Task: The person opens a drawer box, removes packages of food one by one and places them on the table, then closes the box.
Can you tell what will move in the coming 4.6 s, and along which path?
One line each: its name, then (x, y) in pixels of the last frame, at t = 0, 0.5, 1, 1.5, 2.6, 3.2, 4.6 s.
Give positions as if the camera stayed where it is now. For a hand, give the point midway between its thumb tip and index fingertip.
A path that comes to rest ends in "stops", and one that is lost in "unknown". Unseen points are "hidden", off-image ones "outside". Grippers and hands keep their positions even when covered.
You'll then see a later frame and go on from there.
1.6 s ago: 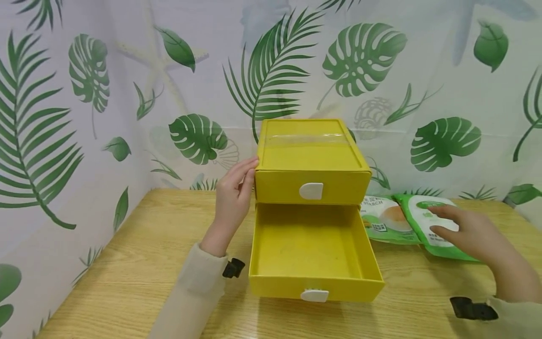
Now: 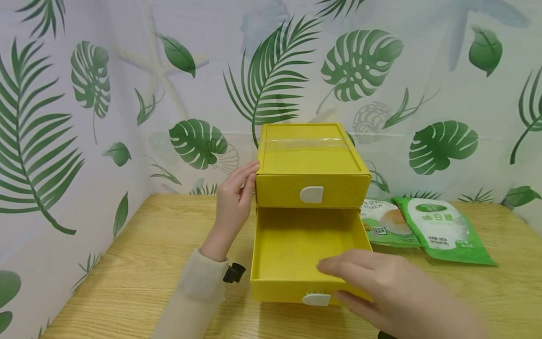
yellow drawer with white tab handle: (313, 258) (313, 258) (312, 257) (312, 258) (311, 237) (309, 228) (308, 221)
right hand: (325, 277) (316, 304) (317, 304) (318, 302) (314, 254) (312, 239) (311, 230)

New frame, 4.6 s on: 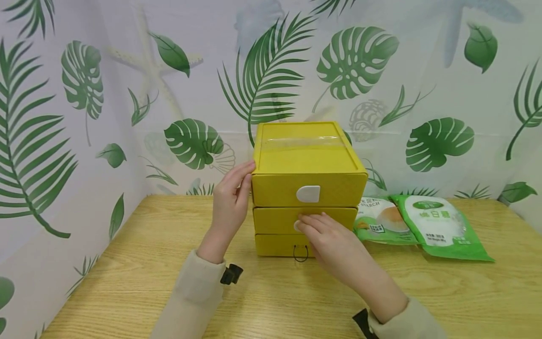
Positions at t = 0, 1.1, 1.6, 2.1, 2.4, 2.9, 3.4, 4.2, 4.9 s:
right hand: (309, 229) (307, 234) (307, 248) (306, 256) (302, 258) (303, 263) stops

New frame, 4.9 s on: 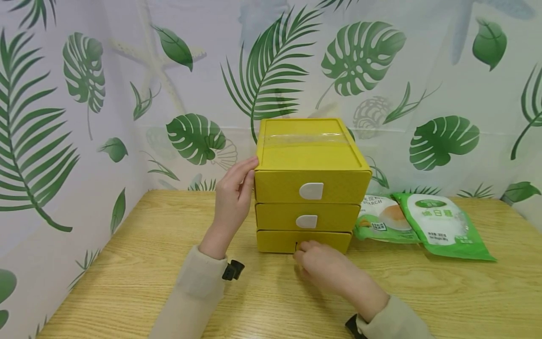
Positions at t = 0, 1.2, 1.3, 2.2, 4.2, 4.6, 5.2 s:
yellow drawer with black cord loop: (303, 242) (306, 249) (306, 250) (308, 259) (311, 283) stops
right hand: (308, 258) (311, 276) (312, 280) (316, 299) outside outside (322, 312)

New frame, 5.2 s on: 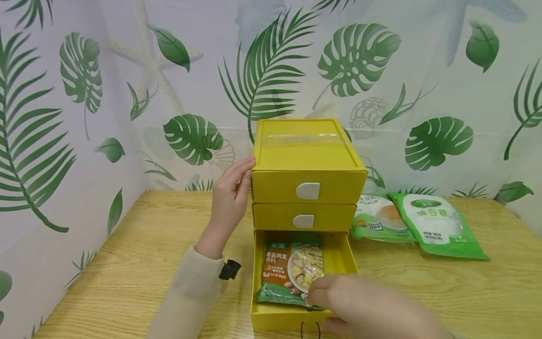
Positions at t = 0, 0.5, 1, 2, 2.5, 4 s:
right hand: (318, 310) (310, 280) (310, 262) (324, 276) (317, 274) (321, 248)

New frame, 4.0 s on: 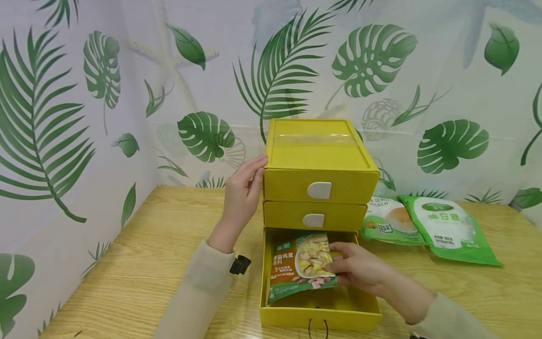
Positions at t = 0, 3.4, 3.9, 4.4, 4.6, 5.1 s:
green and brown soup mix packet: (302, 266) (418, 298) (418, 295) stops
right hand: (330, 247) (446, 287) unknown

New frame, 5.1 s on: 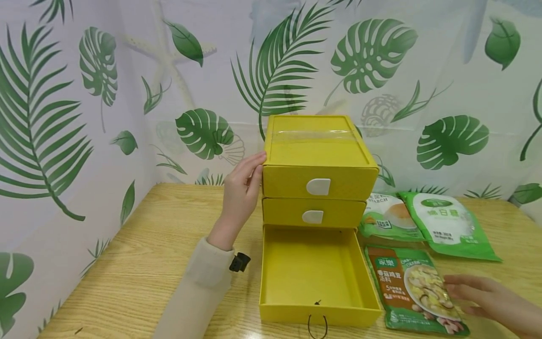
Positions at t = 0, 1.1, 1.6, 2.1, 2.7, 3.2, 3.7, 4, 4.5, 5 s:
yellow drawer with black cord loop: (316, 277) (316, 277) (316, 277) (316, 277) (316, 277) (316, 277) (316, 277) (316, 277) (315, 274) (313, 264)
right hand: (437, 271) (392, 222) (397, 212) (367, 243) (333, 321) outside outside outside outside (315, 314)

